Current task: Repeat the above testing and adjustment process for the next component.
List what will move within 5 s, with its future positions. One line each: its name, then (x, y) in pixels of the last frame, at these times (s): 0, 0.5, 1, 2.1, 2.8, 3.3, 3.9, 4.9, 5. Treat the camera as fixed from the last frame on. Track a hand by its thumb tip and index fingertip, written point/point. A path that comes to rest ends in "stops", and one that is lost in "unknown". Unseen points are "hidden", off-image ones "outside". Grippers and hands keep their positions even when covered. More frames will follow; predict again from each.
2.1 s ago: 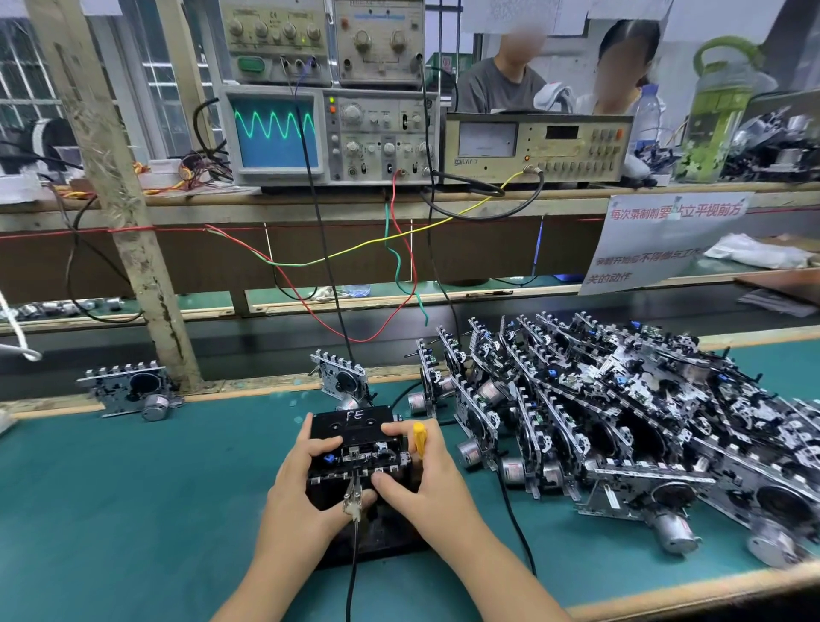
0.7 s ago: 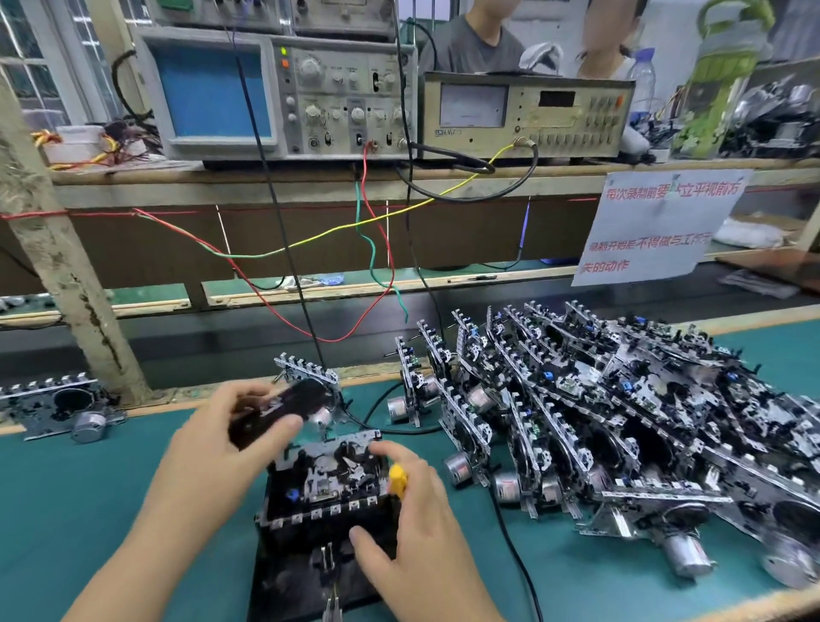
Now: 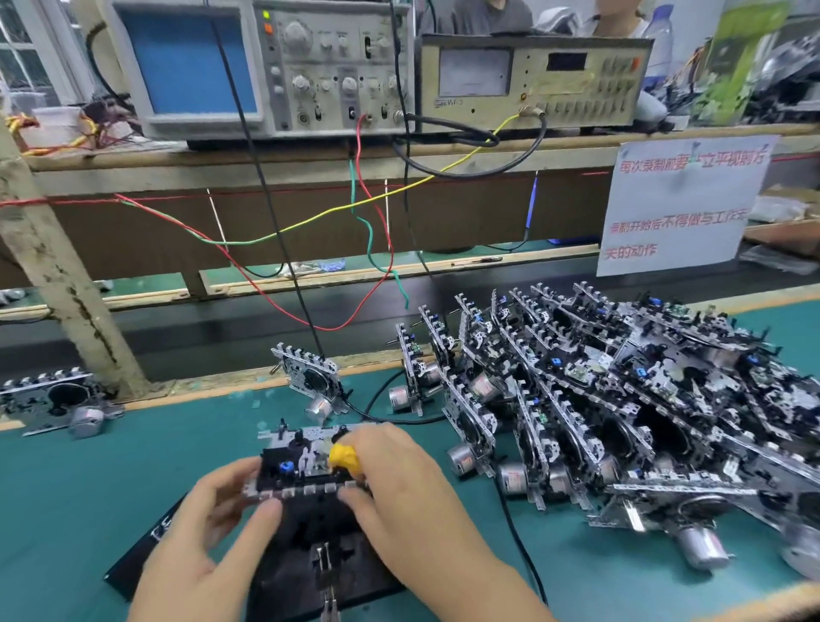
yellow-handled screwdriver: (345, 458) (621, 327) outside outside (562, 390) (223, 455) (205, 437) (348, 409) (348, 412)
cassette deck mechanism: (307, 467) (555, 401) (818, 226) outside hidden hidden hidden hidden hidden
cassette deck mechanism: (54, 400) (54, 400) (54, 400) (54, 400) (54, 400) (54, 400) (44, 398) (305, 469) (307, 474)
left hand: (282, 507)/(279, 469) (567, 415)/(517, 326) outside/(811, 205) unknown
right hand: (344, 479)/(344, 458) (527, 378)/(598, 356) (813, 250)/outside outside unknown

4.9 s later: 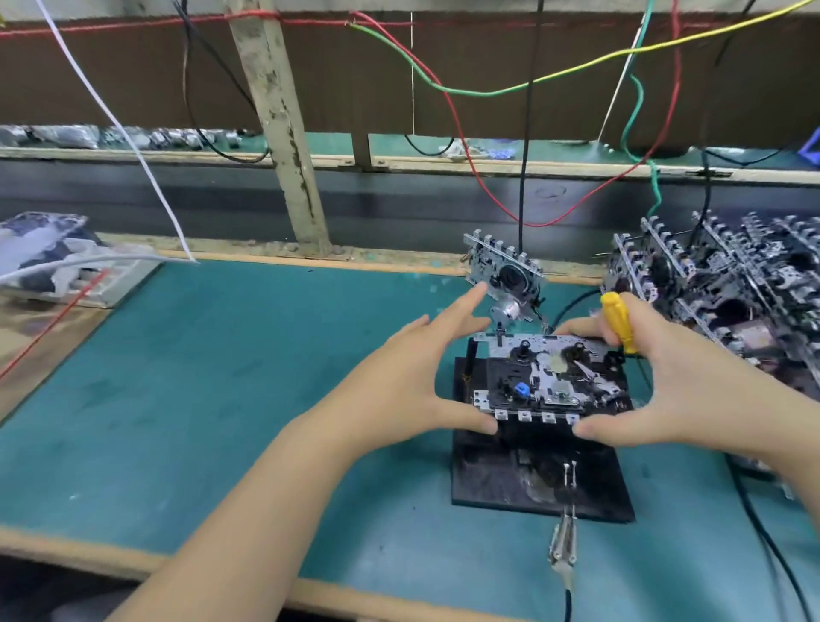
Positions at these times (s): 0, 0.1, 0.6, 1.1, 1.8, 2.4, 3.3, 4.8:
yellow-handled screwdriver: (621, 327) (613, 330) (628, 324) (625, 325) (630, 339) (644, 349) (648, 346) (682, 340)
black cassette marked FE: (376, 410) (376, 410) (376, 410) (397, 390) (571, 358) (572, 356) (563, 360) (553, 364)
cassette deck mechanism: (548, 378) (543, 382) (544, 386) (541, 386) (560, 406) (553, 405) stops
metal test probe clamp with cable: (564, 541) (564, 541) (564, 541) (564, 541) (564, 541) (564, 541) (564, 541) (557, 457)
left hand: (500, 429)/(486, 280) (494, 431)/(487, 283) (490, 428)/(482, 299) (416, 420)/(396, 340) (549, 375)/(573, 358) (534, 425)/(584, 367) (517, 420)/(556, 352) (572, 456)/(563, 382)
right hand: (571, 444)/(596, 350) (566, 443)/(596, 354) (602, 463)/(588, 342) (602, 444)/(597, 342) (600, 435)/(603, 338) (576, 350)/(597, 337) (577, 341)/(598, 334) (646, 334)/(634, 346)

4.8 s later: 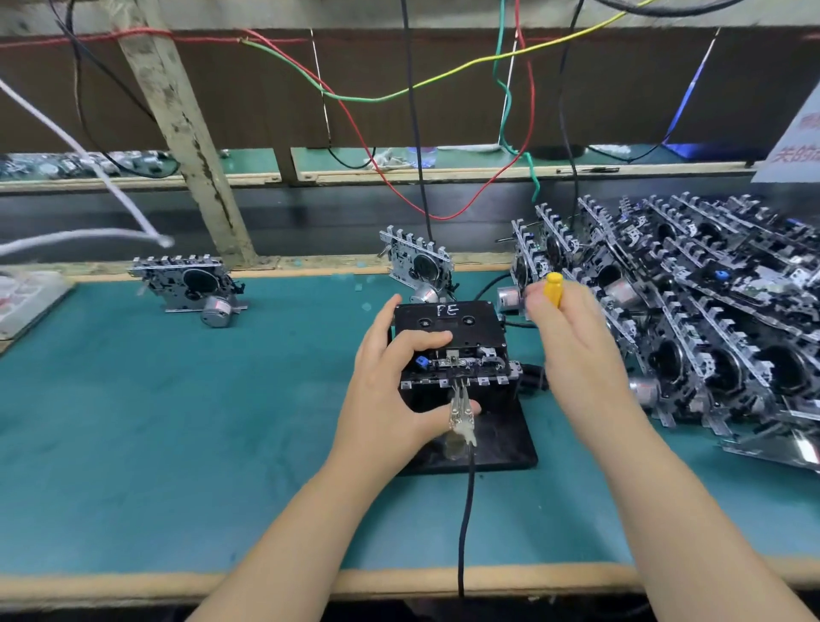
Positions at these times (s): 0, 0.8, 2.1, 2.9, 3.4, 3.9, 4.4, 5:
yellow-handled screwdriver: (552, 295) (548, 267) (481, 283) (461, 274) (460, 272) (450, 270) (448, 273) (460, 279)
black cassette marked FE: (447, 328) (449, 323) (436, 323) (434, 327) (437, 327) (427, 325) stops
cassette deck mechanism: (455, 365) (455, 364) (448, 366) (445, 367) (446, 367) (443, 373) stops
right hand: (523, 294)/(518, 307) (514, 284)/(533, 239) (463, 288)/(477, 258) (440, 278)/(440, 237) (443, 270)/(443, 248) (426, 275)/(420, 228) (428, 261)/(424, 246) (443, 267)/(427, 246)

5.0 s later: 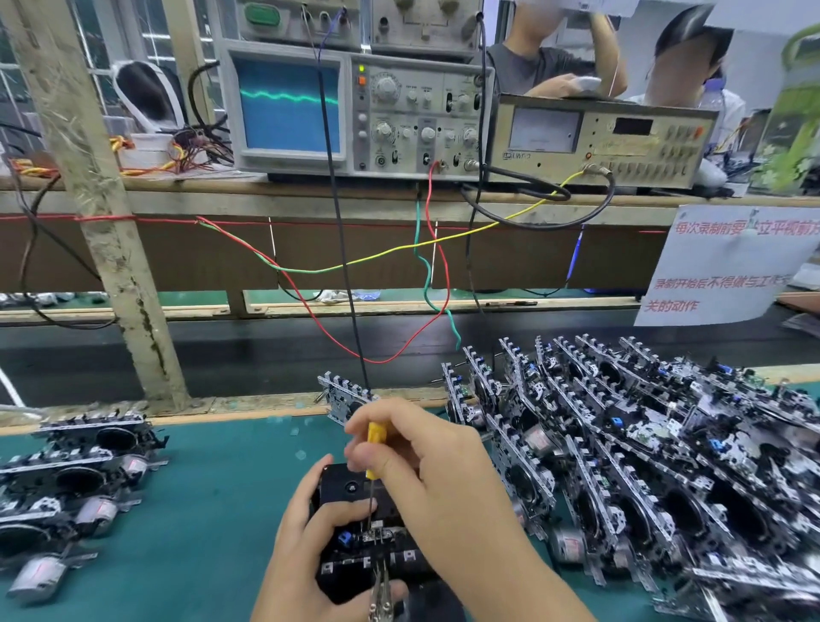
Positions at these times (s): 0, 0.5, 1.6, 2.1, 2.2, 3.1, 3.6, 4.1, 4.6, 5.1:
yellow-handled screwdriver: (374, 459) (377, 454) (378, 457) (380, 451) (385, 443) (372, 456) (377, 448) (378, 443) (374, 446) (425, 450)
black cassette marked FE: (351, 489) (351, 488) (352, 487) (351, 488) (354, 488) (350, 493) (350, 488) (350, 489) (351, 489) (371, 488)
right hand: (359, 446)/(343, 430) (369, 440)/(340, 417) (362, 445)/(348, 429) (346, 440)/(350, 425) (359, 438)/(352, 413) (336, 456)/(338, 441) (343, 447)/(345, 429) (344, 449)/(346, 420) (345, 451)/(337, 421) (401, 451)/(385, 444)

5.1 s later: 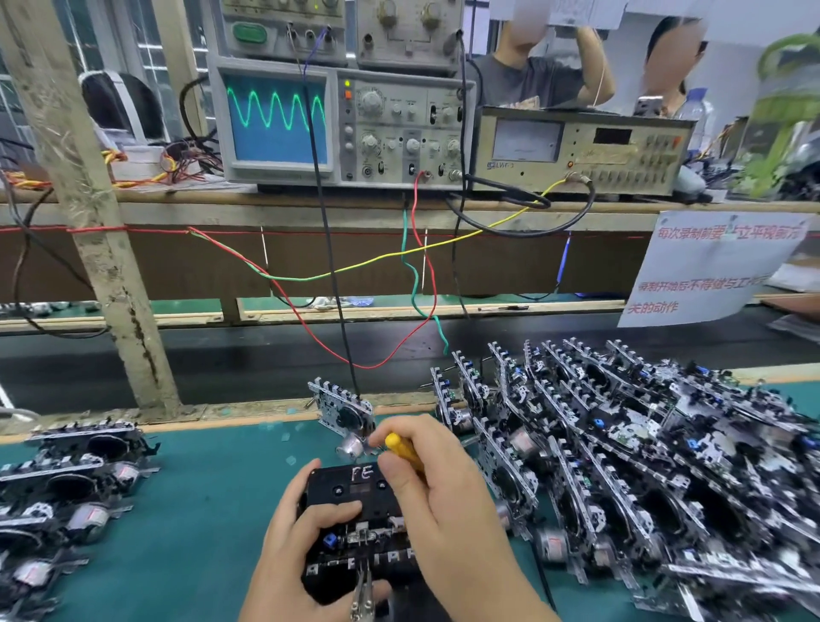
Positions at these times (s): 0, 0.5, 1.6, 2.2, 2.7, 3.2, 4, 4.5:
yellow-handled screwdriver: (405, 453) (429, 517) (436, 520) (434, 520) (432, 515) (434, 518) (435, 518) (430, 511)
cassette deck mechanism: (359, 544) (365, 544) (370, 548) (371, 546) (383, 541) (374, 543) (370, 546) (367, 550)
metal test probe clamp with cable: (364, 595) (361, 605) (365, 607) (363, 605) (359, 604) (355, 602) outside outside
right hand: (382, 454)/(367, 447) (393, 528)/(397, 490) (391, 566)/(419, 528) (395, 565)/(424, 532) (393, 562)/(417, 521) (393, 563)/(423, 524) (395, 557)/(421, 526) (398, 555)/(418, 511)

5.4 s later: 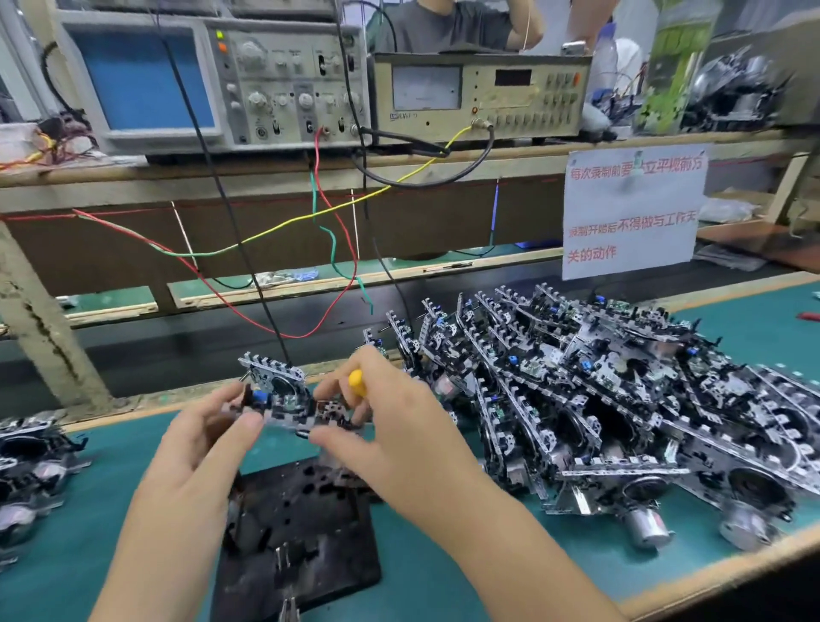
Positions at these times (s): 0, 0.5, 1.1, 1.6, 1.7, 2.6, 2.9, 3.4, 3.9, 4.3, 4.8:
yellow-handled screwdriver: (359, 383) (628, 228) (782, 262) (735, 240) (689, 193) (257, 435) (245, 445) (228, 444) (111, 504) outside (27, 504)
black cassette marked FE: (223, 493) (186, 519) (186, 519) (186, 519) (186, 519) (186, 519) (186, 519) (186, 519) (186, 519) (186, 519) hidden
cassette deck mechanism: (297, 413) (551, 237) (755, 278) hidden hidden hidden hidden hidden hidden hidden hidden
left hand: (270, 414)/(254, 380) (557, 227)/(514, 176) unknown
right hand: (316, 429)/(350, 410) (556, 254)/(597, 239) (756, 285)/(775, 278) (694, 262)/(725, 260) (646, 208)/(663, 204) (233, 445)/(201, 440) (220, 455)/(183, 449) (186, 472)/(181, 469) (82, 541)/(89, 526) outside outside/(31, 496)

